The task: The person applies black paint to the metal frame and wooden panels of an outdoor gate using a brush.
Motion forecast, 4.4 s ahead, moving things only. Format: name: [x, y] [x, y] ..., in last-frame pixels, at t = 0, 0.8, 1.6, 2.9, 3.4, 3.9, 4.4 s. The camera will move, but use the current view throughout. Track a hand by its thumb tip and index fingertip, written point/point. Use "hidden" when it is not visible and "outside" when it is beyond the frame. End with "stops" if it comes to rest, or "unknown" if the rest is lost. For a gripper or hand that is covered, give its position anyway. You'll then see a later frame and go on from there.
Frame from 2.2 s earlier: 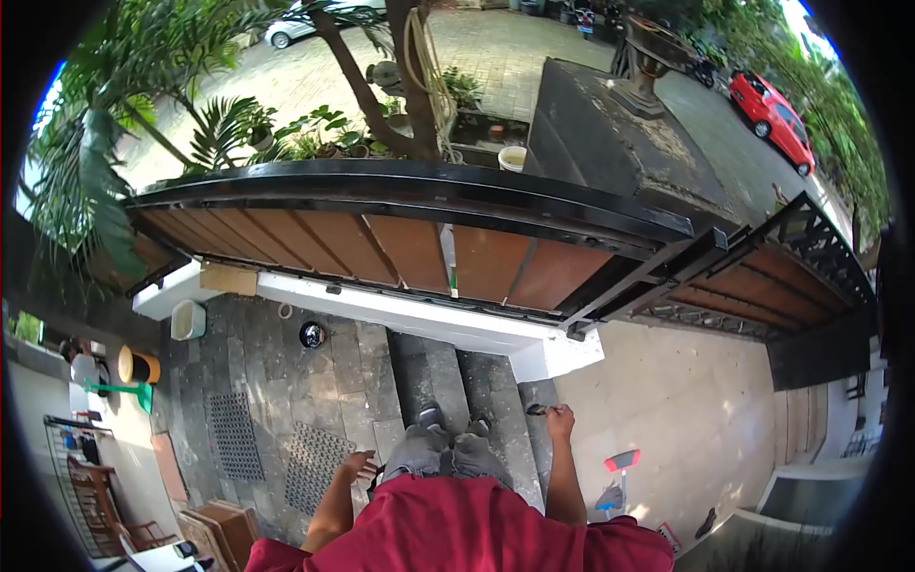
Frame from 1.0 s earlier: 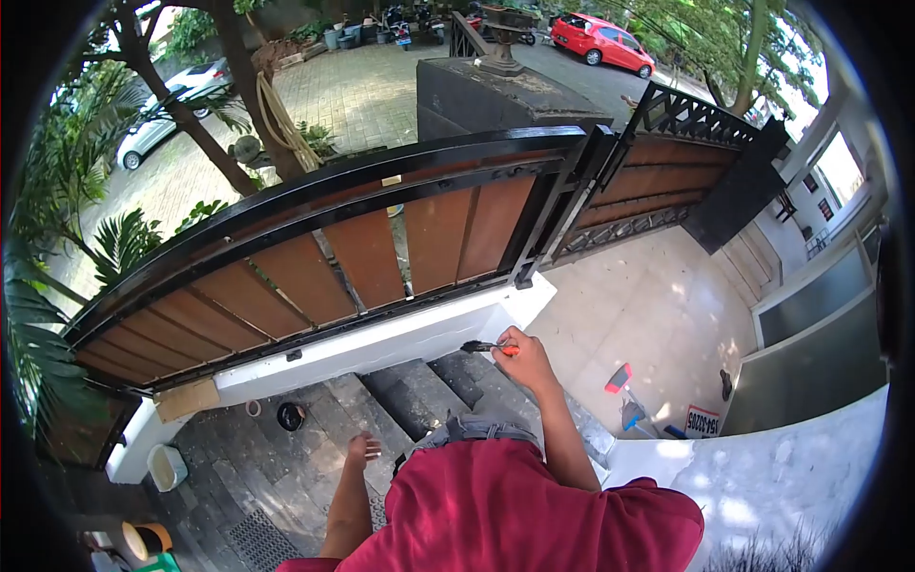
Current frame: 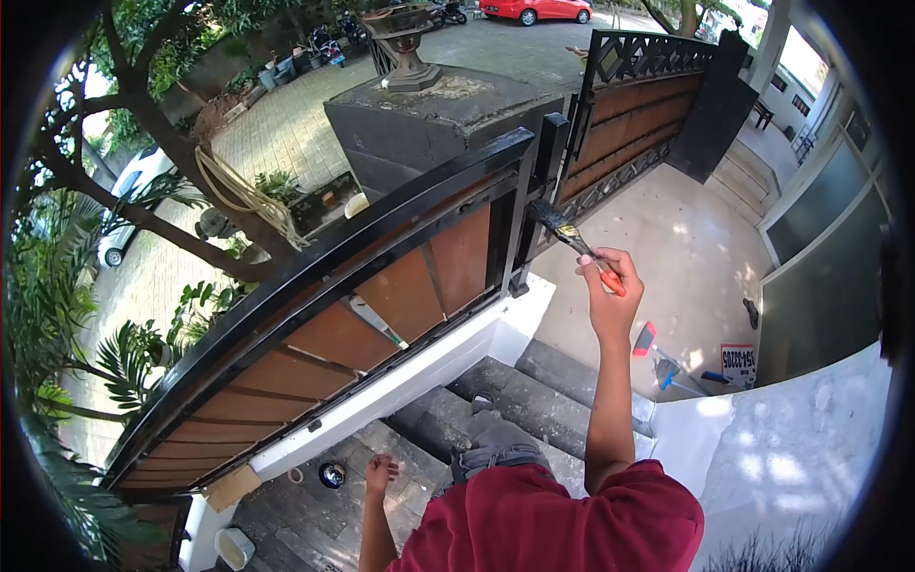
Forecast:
paintbrush with orange-tipped handle: [578, 245] [545, 199] [536, 187] [538, 179] [544, 181] [534, 185] [533, 191]
left hand: [388, 455]/[389, 457] [402, 459]/[405, 463] [403, 455]/[406, 461] [408, 452]/[411, 458] [406, 459]/[411, 464] [406, 451]/[409, 457] [397, 461]/[401, 467]
right hand: [584, 260]/[593, 254] [552, 214]/[562, 210] [545, 196]/[553, 192] [550, 188]/[557, 185] [556, 196]/[558, 189] [547, 195]/[556, 193] [542, 201]/[551, 198]

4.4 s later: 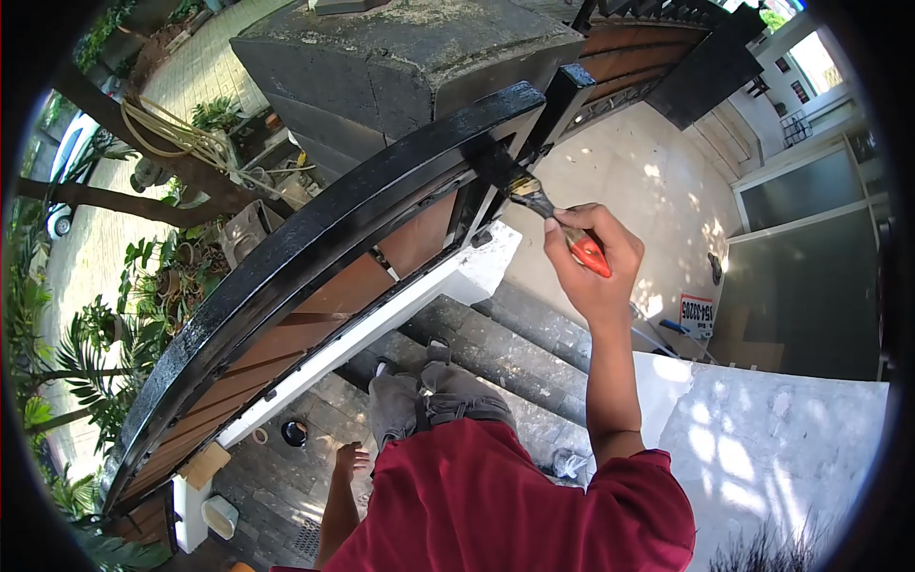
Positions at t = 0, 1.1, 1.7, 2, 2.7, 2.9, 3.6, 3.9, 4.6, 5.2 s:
paintbrush with orange-tipped handle: [539, 204] [535, 201] [544, 200] [538, 194] [539, 196] [537, 201] [526, 217] [518, 212] [558, 221] [515, 229]
left hand: [358, 441]/[362, 445] [361, 436]/[365, 439] [360, 432]/[364, 434] [361, 430]/[365, 432] stops
right hand: [552, 224]/[566, 222] [555, 219]/[568, 217] [557, 217]/[570, 215] [553, 210]/[569, 209] [551, 213]/[568, 208] [551, 219]/[569, 214] [542, 236]/[557, 233] [532, 232]/[549, 228] [569, 249]/[585, 227] [527, 264]/[524, 250]

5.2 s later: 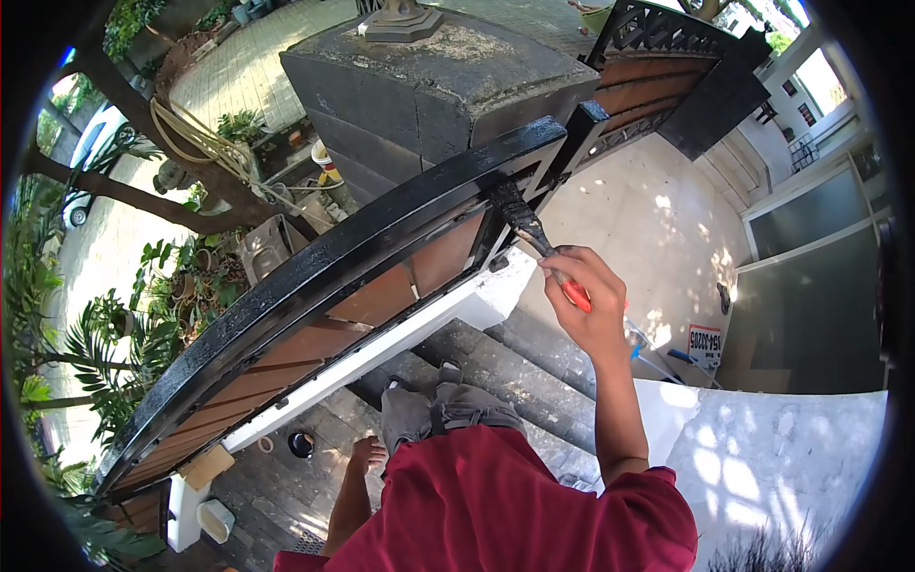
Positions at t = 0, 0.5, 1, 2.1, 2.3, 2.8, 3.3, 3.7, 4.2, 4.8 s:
paintbrush with orange-tipped handle: [540, 243] [540, 249] [544, 254] [527, 247] [534, 240] [527, 248] [512, 254] [476, 287] [502, 269] [470, 289]
left hand: [375, 434]/[379, 440] [365, 437]/[368, 442] [340, 430]/[344, 436] [349, 441]/[353, 444] [350, 434]/[354, 438] stops
right hand: [550, 274]/[548, 261] [545, 270]/[552, 255] [547, 269]/[554, 258] [529, 258]/[540, 254] [534, 255]/[544, 251] [528, 261]/[533, 255] [512, 273]/[525, 272] [483, 306]/[491, 299] [502, 287]/[514, 281] [474, 308]/[480, 302]

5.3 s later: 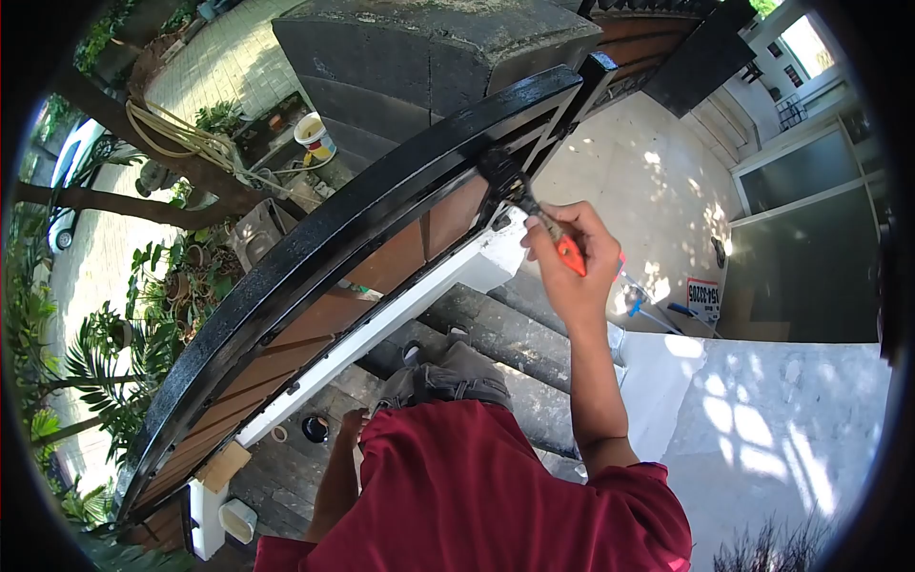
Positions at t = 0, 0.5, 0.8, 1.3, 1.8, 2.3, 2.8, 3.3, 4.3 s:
paintbrush with orange-tipped handle: [530, 207] [525, 215] [513, 230] [527, 209] [528, 214] [512, 225] [542, 201] [513, 227] [496, 244]
right hand: [532, 223]/[541, 219] [521, 238]/[530, 235] [521, 241]/[528, 234] [534, 224]/[543, 218] [533, 229]/[540, 225] [519, 243]/[526, 238] [538, 221]/[547, 219] [521, 240]/[525, 233] [489, 267]/[498, 260]

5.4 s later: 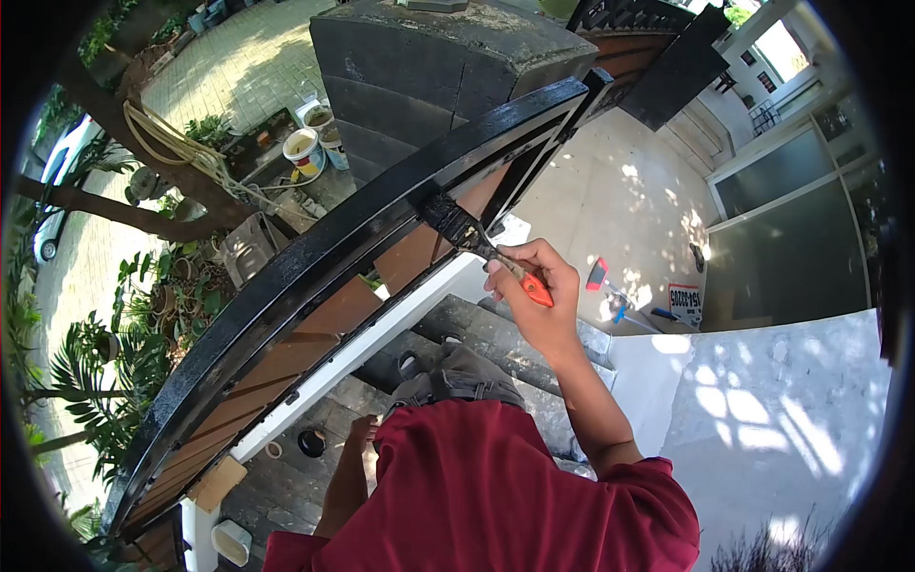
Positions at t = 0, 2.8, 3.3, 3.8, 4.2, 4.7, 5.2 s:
paintbrush with orange-tipped handle: [486, 249] [552, 195] [523, 233] [527, 234] [475, 257] [433, 354] [445, 416]
right hand: [499, 258]/[504, 253] [557, 206]/[561, 208] [536, 240]/[542, 239] [540, 253]/[544, 244] [481, 282]/[492, 272] [451, 366]/[456, 354] [431, 409]/[457, 408]

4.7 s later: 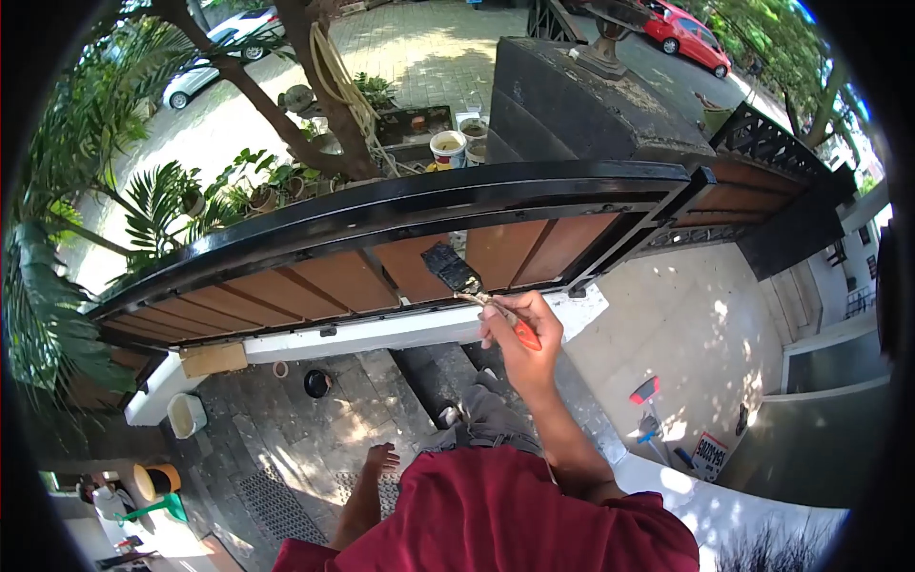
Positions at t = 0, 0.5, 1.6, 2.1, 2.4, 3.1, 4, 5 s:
paintbrush with orange-tipped handle: [480, 296] [454, 383] [410, 342] [376, 354] [380, 355] [627, 307] [606, 231] [602, 232]
left hand: [392, 443]/[395, 447] [330, 416]/[335, 405] outside/[436, 564] [238, 400]/[245, 412] [222, 366]/[226, 367] [429, 359]/[424, 355] [392, 420]/[398, 420] [388, 412]/[397, 410]
right hand: [488, 313]/[497, 307] [447, 370]/[467, 383] [401, 351]/[414, 337] [379, 365]/[374, 351] [374, 361]/[381, 351] [642, 326]/[639, 316] [612, 249]/[622, 233] [609, 248]/[616, 237]

